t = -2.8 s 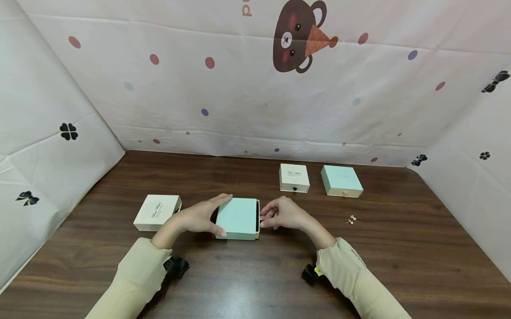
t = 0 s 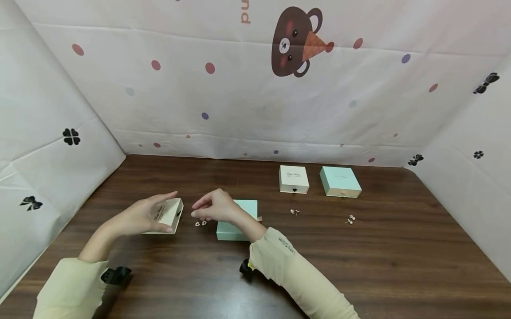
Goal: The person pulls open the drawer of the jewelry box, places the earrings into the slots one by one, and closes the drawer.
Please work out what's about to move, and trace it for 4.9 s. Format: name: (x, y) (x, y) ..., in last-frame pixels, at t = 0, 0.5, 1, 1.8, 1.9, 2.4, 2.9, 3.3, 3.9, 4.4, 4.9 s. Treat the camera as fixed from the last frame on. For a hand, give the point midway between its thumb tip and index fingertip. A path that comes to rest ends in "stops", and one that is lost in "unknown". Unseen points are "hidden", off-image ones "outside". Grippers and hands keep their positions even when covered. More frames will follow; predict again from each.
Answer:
left hand: (174, 212) (165, 213) (159, 213) (159, 214) (159, 214) (159, 214) (158, 214) (158, 214) (158, 214) (153, 215) (151, 215)
right hand: (191, 214) (179, 214) (176, 216) (178, 217) (180, 217) (183, 219) (187, 220) (190, 220) (195, 219) (197, 220) (192, 218)

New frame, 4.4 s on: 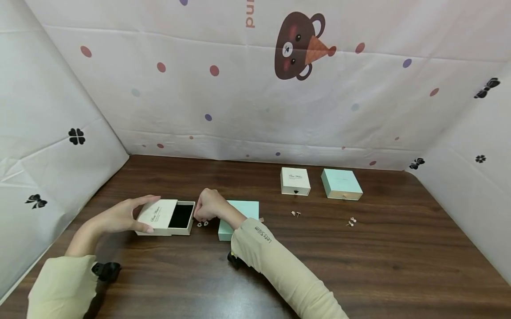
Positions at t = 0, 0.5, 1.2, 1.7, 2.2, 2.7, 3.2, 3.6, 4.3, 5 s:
small heart-shaped stud earring: (200, 224) (200, 224) (199, 224) (198, 222) (196, 215) (194, 207) (191, 200) (189, 199) (185, 201) (183, 205)
right hand: (199, 220) (194, 218) (200, 226) (199, 222) (197, 216) (191, 209) (189, 202) (188, 202) (183, 202) (181, 208)

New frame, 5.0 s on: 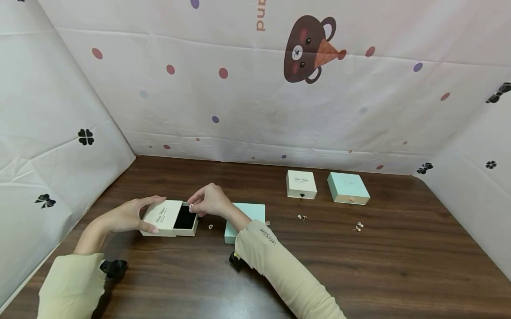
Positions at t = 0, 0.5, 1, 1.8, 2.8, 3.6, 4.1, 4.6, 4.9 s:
right hand: (187, 210) (183, 213) (184, 215) (185, 218) (187, 218) (194, 212) (201, 219) (206, 228) (206, 231)

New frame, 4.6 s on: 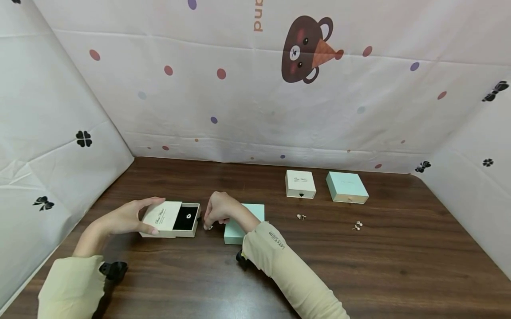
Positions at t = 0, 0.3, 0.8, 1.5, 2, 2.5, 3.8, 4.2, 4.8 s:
small heart-shaped stud earring: (210, 227) (208, 228) (209, 228) (206, 224) (205, 222) (204, 217) (201, 209) (195, 208) (189, 210)
right hand: (205, 228) (205, 231) (208, 232) (205, 227) (205, 225) (204, 221) (199, 214) (193, 213) (186, 216)

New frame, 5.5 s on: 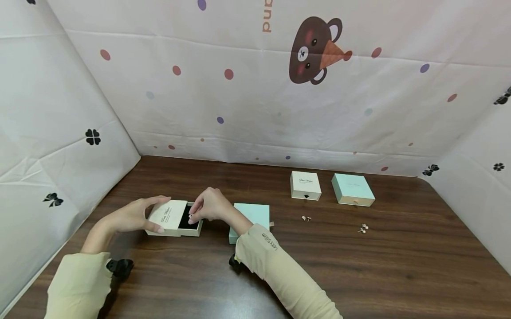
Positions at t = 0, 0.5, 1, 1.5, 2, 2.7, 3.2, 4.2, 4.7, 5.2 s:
right hand: (188, 222) (188, 226) (188, 227) (187, 226) (187, 225) (200, 212) (203, 218) (201, 219) (198, 219) (195, 219)

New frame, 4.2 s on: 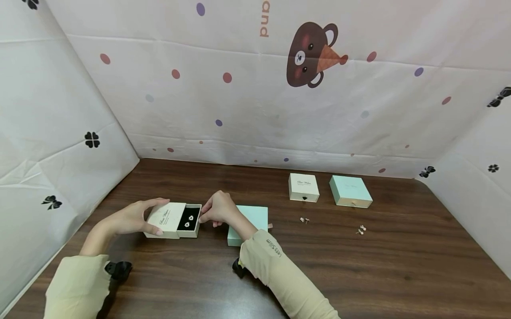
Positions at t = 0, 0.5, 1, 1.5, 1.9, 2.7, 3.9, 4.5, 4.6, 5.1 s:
left hand: (165, 217) (165, 218) (165, 217) (165, 217) (165, 217) (166, 217) (197, 190) (235, 172) (245, 170) (276, 169)
right hand: (199, 221) (197, 221) (194, 221) (191, 220) (187, 220) (182, 220) (228, 188) (266, 175) (274, 175) (296, 174)

